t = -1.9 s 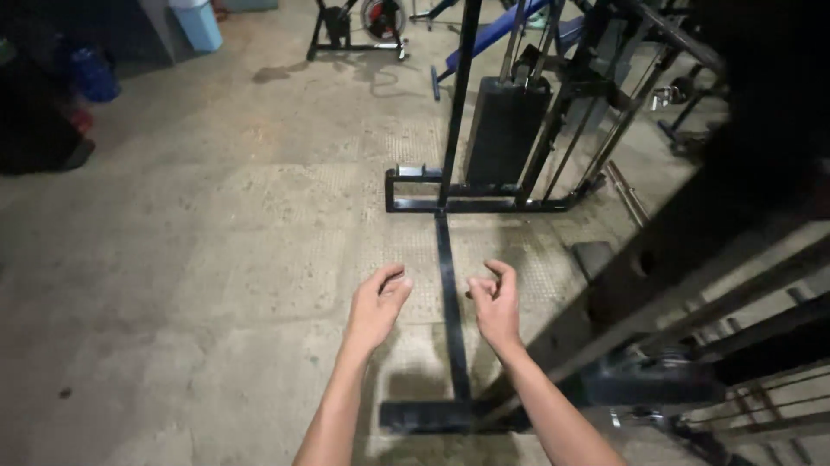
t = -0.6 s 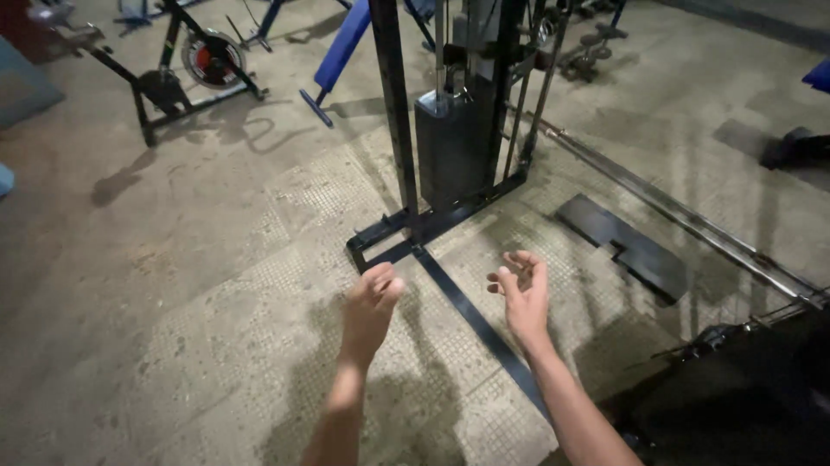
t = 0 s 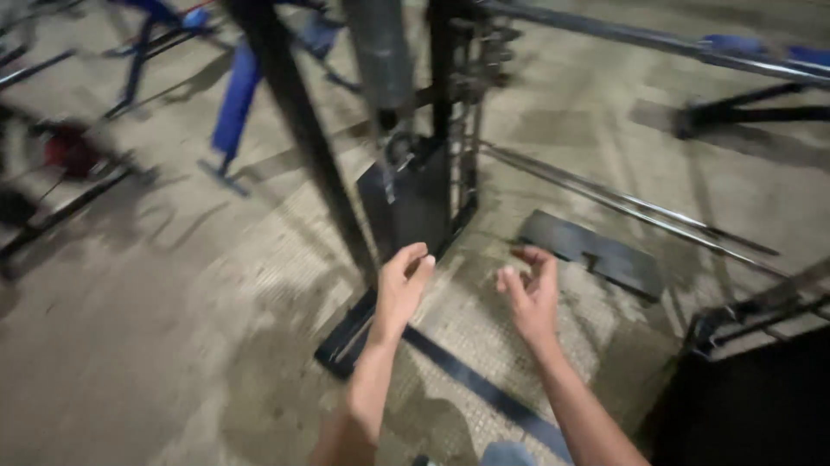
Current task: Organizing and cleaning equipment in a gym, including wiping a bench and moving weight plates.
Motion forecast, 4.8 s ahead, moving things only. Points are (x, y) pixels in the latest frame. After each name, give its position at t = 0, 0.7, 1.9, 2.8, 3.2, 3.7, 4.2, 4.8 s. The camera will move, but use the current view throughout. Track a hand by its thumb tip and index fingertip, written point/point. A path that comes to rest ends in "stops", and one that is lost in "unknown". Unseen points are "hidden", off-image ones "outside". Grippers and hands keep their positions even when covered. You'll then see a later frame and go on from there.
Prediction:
L-shaped steel selector pin: hidden hidden (436, 183) (530, 202) (626, 268) (726, 353) outside outside
left hand: (431, 263)/(425, 248) (424, 184)/(415, 166) (422, 189)/(428, 183) (534, 190)/(538, 192) (632, 265)/(640, 269) (731, 347)/(738, 351) outside outside
right hand: (509, 270)/(522, 251) (468, 186)/(479, 179) (438, 177)/(445, 180) (525, 206)/(522, 220) (626, 277)/(609, 289) (729, 371)/(706, 380) outside outside

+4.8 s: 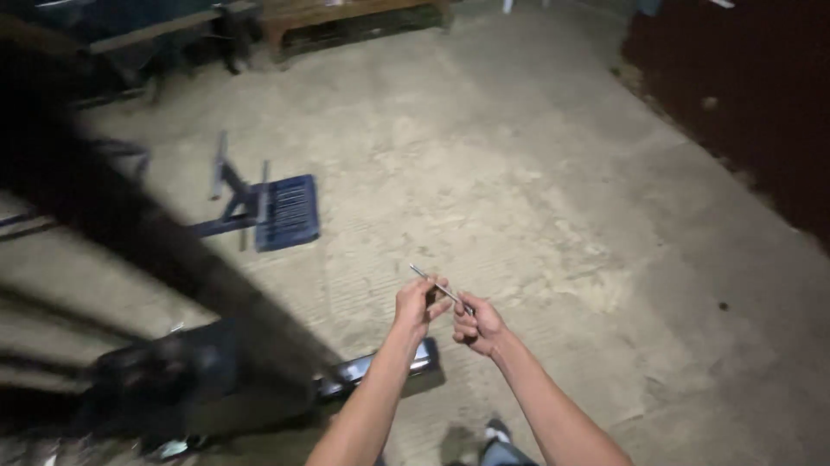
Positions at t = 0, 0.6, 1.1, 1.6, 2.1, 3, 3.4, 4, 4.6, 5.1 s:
L-shaped steel selector pin: (440, 287) (439, 206) (360, 150) (290, 159) (211, 217) (205, 267) (211, 289) (221, 302) (221, 306) (220, 315)
L-shaped steel selector pin: hidden hidden hidden (241, 241) (241, 241) hidden hidden hidden (258, 303) (250, 313)
left hand: (431, 275)/(437, 274) (427, 196)/(433, 192) (356, 147)/(361, 147) (273, 156)/(276, 157) (197, 225)/(199, 224) (213, 286)/(205, 292) (248, 303)/(241, 312) (262, 317)/(256, 320) (276, 337)/(273, 343) (261, 353)/(260, 359)
right hand: (461, 291)/(463, 310) (454, 206)/(455, 220) (370, 150)/(373, 160) (291, 149)/(305, 153) (209, 213)/(223, 204) (197, 270)/(210, 252) (200, 292)/(205, 268) (209, 302)/(213, 280) (212, 301)/(218, 279) (208, 304)/(221, 283)

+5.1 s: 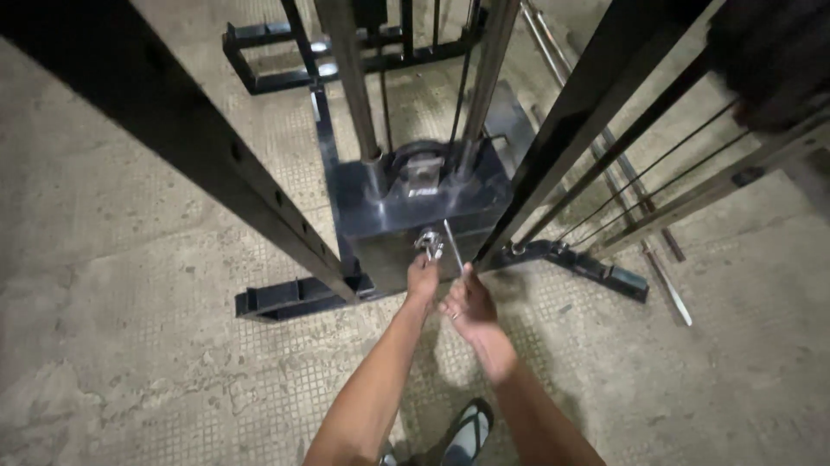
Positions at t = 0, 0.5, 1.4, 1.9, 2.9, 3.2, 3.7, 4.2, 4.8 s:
L-shaped steel selector pin: (455, 250) (474, 248) (519, 335) (640, 340) outside outside outside outside outside
L-shaped steel selector pin: (428, 258) (432, 245) (536, 341) (687, 384) outside outside outside outside outside
left hand: (435, 257)/(438, 256) (446, 267)/(448, 265) (527, 327)/(532, 334) (633, 320)/(645, 326) outside outside outside outside outside
right hand: (473, 264)/(471, 296) (483, 267)/(478, 292) (512, 349)/(508, 351) (650, 370)/(626, 388) outside outside outside outside outside

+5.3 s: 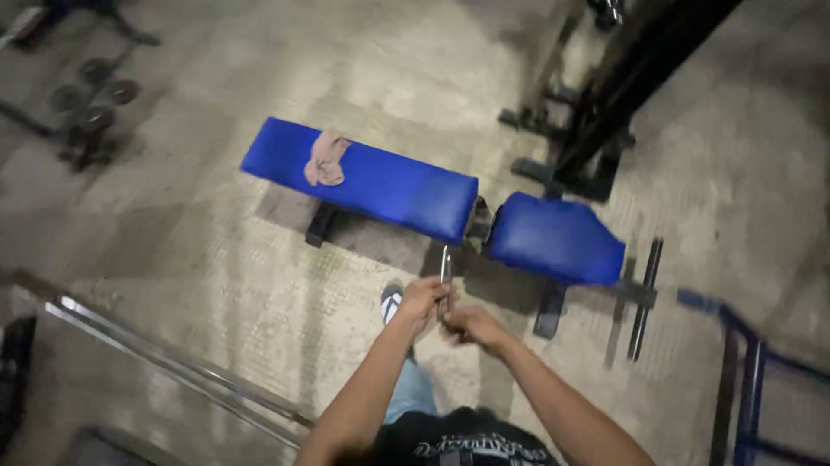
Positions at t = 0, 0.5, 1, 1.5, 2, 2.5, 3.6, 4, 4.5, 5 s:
L-shaped steel selector pin: (449, 269) (417, 247) (402, 241) (404, 239) (404, 243) (409, 244) (412, 242) (381, 239) stops
L-shaped steel selector pin: (444, 268) (419, 245) (400, 243) (402, 237) (404, 241) (406, 243) (410, 247) (383, 242) stops
left hand: (445, 290)/(452, 287) (406, 240)/(413, 241) (396, 234)/(401, 232) (394, 224)/(393, 226) (390, 230)/(396, 223) (397, 234)/(397, 229) (396, 238)/(398, 237) (387, 230)/(381, 218) (315, 198)/(290, 183) (160, 253)/(125, 259)
right hand: (447, 315)/(445, 326) (398, 263)/(391, 266) (388, 250)/(383, 254) (391, 247)/(387, 253) (397, 249)/(399, 247) (409, 246)/(404, 246) (411, 245)/(404, 247) (405, 237)/(409, 237) (362, 212)/(379, 206) (218, 229)/(234, 207)

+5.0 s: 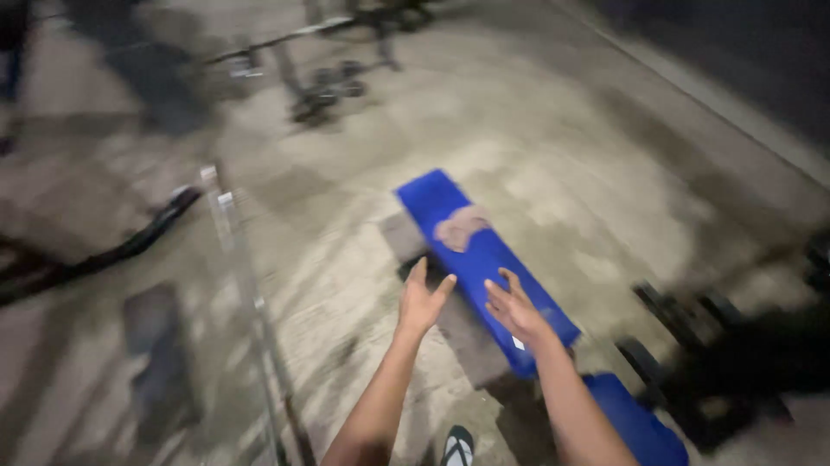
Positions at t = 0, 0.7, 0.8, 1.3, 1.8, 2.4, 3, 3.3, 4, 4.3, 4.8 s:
left hand: (452, 278)/(419, 258) (95, 444)/(44, 457) outside outside outside outside outside outside outside outside outside
right hand: (490, 285)/(499, 270) (174, 383)/(176, 366) (108, 425)/(118, 403) outside outside outside outside outside outside outside outside

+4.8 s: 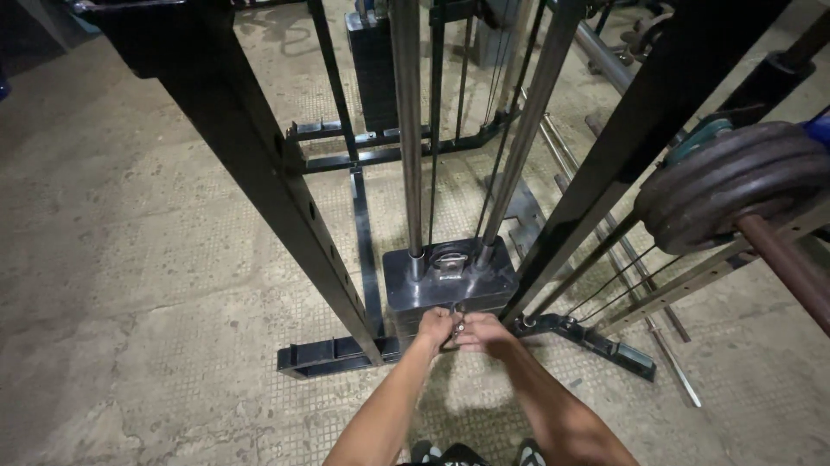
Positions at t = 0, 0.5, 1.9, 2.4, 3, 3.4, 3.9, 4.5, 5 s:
chrome ring-handled pin: (456, 321) (461, 329) (690, 408) (798, 398) outside outside outside outside outside
left hand: (460, 313)/(455, 321) (463, 317)/(462, 325) (749, 400)/(740, 408) outside outside outside outside outside outside
right hand: (458, 325)/(458, 324) (465, 332)/(460, 336) (742, 405)/(719, 403) outside outside outside outside outside outside

